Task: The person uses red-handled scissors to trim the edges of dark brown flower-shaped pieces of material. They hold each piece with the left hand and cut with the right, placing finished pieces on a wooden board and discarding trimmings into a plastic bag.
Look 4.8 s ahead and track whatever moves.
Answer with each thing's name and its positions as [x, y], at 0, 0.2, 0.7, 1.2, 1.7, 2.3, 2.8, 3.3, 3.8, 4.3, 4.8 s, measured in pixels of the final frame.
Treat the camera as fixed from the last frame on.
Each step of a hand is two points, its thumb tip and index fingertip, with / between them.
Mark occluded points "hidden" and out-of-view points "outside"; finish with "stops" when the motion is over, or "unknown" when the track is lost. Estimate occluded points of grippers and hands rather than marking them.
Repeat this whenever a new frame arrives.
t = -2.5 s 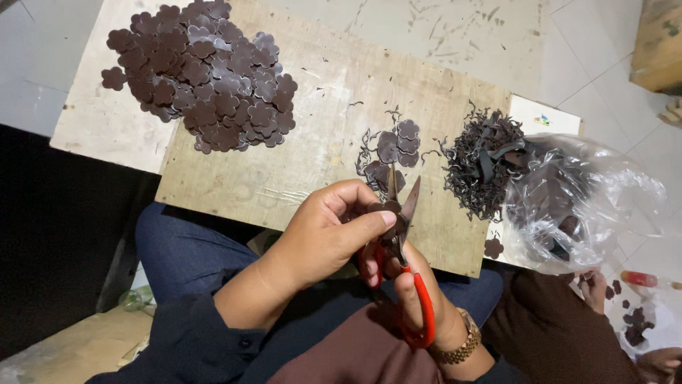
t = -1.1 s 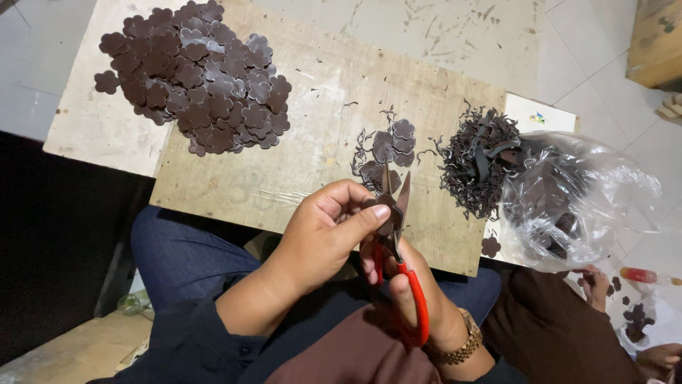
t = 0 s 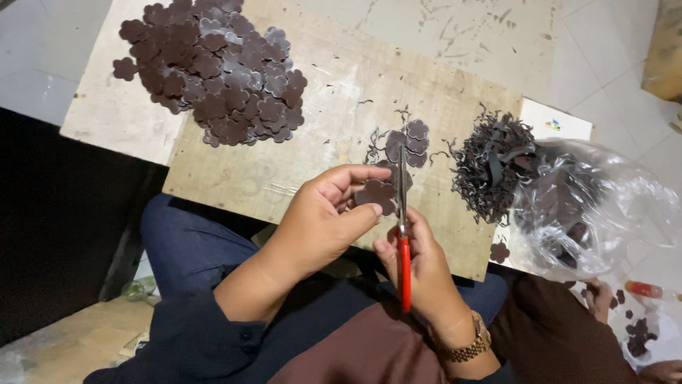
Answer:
red-handled scissors: [404, 226] [394, 224] [393, 226] [453, 213] [431, 200] [445, 202] [459, 206] [464, 203] [464, 207] [438, 215] [439, 226]
dark brown flower-shaped piece: [401, 180] [401, 180] [401, 180] [401, 180] [402, 178] [381, 158] [411, 182] [415, 205] [398, 181] [384, 193] [353, 207]
left hand: [377, 208]/[387, 178] [370, 204]/[371, 189] [286, 127]/[244, 96] [392, 218]/[365, 153] [408, 186]/[409, 172] [382, 162]/[393, 160] [387, 188]/[398, 174] [381, 184]/[385, 152] [387, 190]/[388, 164] [372, 187]/[380, 183] [367, 186]/[364, 203]
right hand: [377, 246]/[392, 208] [384, 244]/[397, 211] [387, 243]/[397, 215] [442, 217]/[441, 205] [418, 205]/[431, 190] [439, 220]/[438, 193] [456, 228]/[443, 191] [424, 220]/[443, 188] [431, 219]/[455, 187] [411, 227]/[432, 199] [411, 236]/[439, 201]

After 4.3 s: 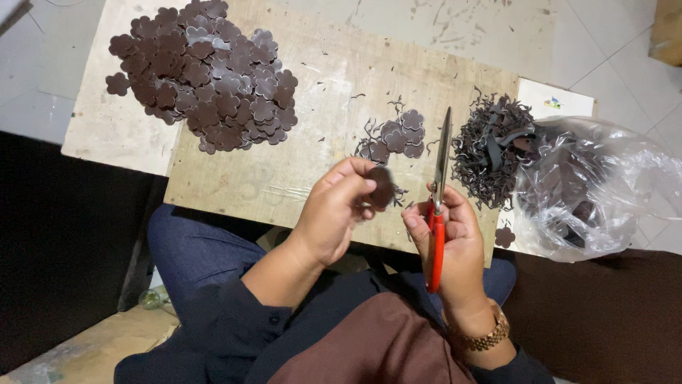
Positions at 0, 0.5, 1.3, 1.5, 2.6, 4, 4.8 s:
red-handled scissors: [437, 205] [438, 216] [434, 222] [435, 222] [408, 234] [407, 239] [403, 238]
dark brown flower-shaped piece: [379, 187] [350, 203] [353, 213] [356, 217] [388, 181] [392, 184] [390, 189]
left hand: [368, 182]/[376, 178] [362, 181]/[360, 199] [365, 188]/[404, 204] [366, 194]/[381, 216] [379, 186]/[366, 182] [387, 192]/[371, 194] [385, 197]/[369, 193]
right hand: [410, 219]/[430, 189] [411, 228]/[437, 191] [416, 243]/[442, 199] [410, 238]/[439, 198] [421, 275]/[393, 211] [421, 267]/[380, 222] [419, 270]/[375, 221]

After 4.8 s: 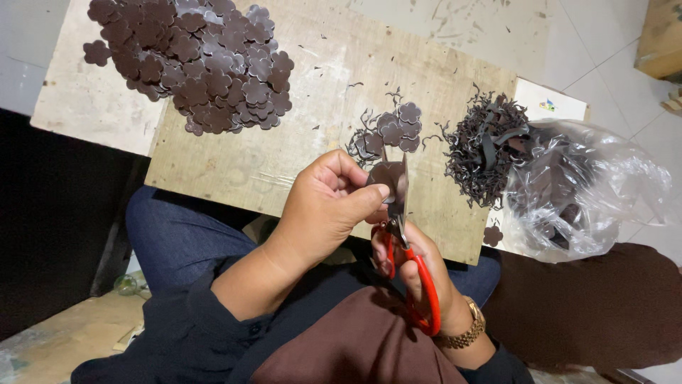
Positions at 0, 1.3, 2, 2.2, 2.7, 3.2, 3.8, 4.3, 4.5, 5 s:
dark brown flower-shaped piece: [387, 182] [390, 190] [387, 194] [389, 196] [393, 202] [390, 199] [378, 192] [373, 187] [372, 186] [372, 181]
left hand: [381, 190]/[365, 186] [386, 194]/[377, 188] [387, 200]/[383, 195] [391, 199]/[389, 191] [395, 200]/[391, 202] [386, 194]/[387, 198] [380, 189]/[381, 191] [378, 184]/[378, 186] [376, 186]/[375, 187] [381, 190]/[376, 182]
right hand: [414, 266]/[368, 214] [421, 265]/[368, 218] [424, 271]/[369, 227] [425, 268]/[372, 227] [420, 262]/[376, 236] [416, 258]/[372, 222] [413, 259]/[374, 223] [408, 256]/[371, 225] stops

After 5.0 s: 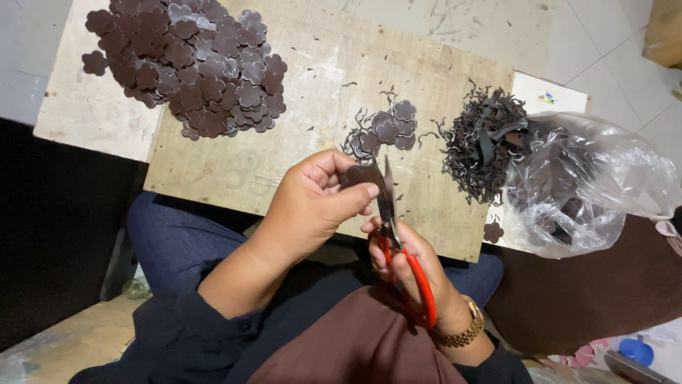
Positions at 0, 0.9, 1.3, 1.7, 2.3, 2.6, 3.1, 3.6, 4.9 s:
dark brown flower-shaped piece: [363, 180] [365, 178] [374, 173] [376, 180] [375, 180] [376, 181] [377, 183] [374, 185] [378, 197]
left hand: [373, 189]/[367, 180] [372, 189]/[366, 177] [374, 185]/[379, 185] [376, 193]/[376, 200] [375, 191]/[375, 197] [372, 189]/[372, 193] [373, 195]/[371, 197] [371, 187]/[368, 180] [382, 194]/[380, 196]

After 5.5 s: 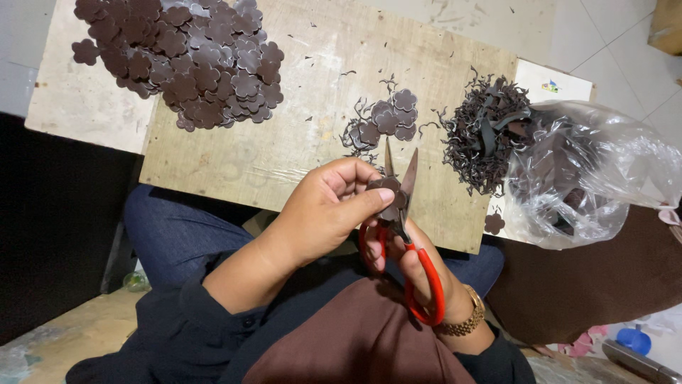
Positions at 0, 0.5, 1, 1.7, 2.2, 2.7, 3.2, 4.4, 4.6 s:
red-handled scissors: [396, 227] [393, 227] [393, 224] [389, 224] [388, 224] [390, 220] [387, 223] stops
dark brown flower-shaped piece: [386, 197] [381, 193] [380, 188] [366, 184] [360, 181] [354, 170] [363, 175] stops
left hand: [387, 195]/[386, 194] [381, 189]/[381, 188] [380, 185]/[381, 183] [368, 178]/[372, 178] [365, 177]/[365, 177] [363, 172]/[365, 170] [372, 176]/[380, 176] [368, 174]/[372, 162] [368, 180]/[363, 165]
right hand: [416, 255]/[367, 223] [404, 246]/[363, 221] [397, 240]/[366, 217] [393, 244]/[363, 225] [388, 245]/[362, 231] [386, 242]/[365, 215] [387, 248]/[360, 205] [382, 243]/[363, 208] [384, 249]/[361, 207]

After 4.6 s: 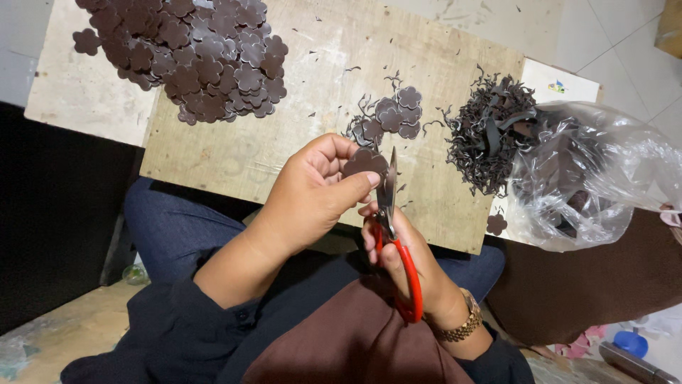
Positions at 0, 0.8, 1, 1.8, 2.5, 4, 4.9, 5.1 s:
red-handled scissors: [386, 222] [389, 222] [390, 222] [386, 224] [386, 224] [373, 218] [382, 219] [383, 220]
dark brown flower-shaped piece: [365, 169] [367, 170] [368, 170] [370, 172] [372, 178] [357, 183] [375, 190] [373, 189]
left hand: [371, 178]/[367, 162] [372, 177]/[367, 161] [372, 176]/[366, 159] [368, 181]/[360, 156] [372, 183]/[365, 178] [353, 182]/[355, 185] [372, 186]/[367, 197] [368, 185]/[366, 192]
right hand: [386, 248]/[363, 205] [393, 242]/[364, 216] [394, 242]/[363, 218] [391, 246]/[359, 219] [395, 248]/[359, 215] [380, 252]/[344, 219] [384, 239]/[354, 212] [386, 239]/[356, 209]

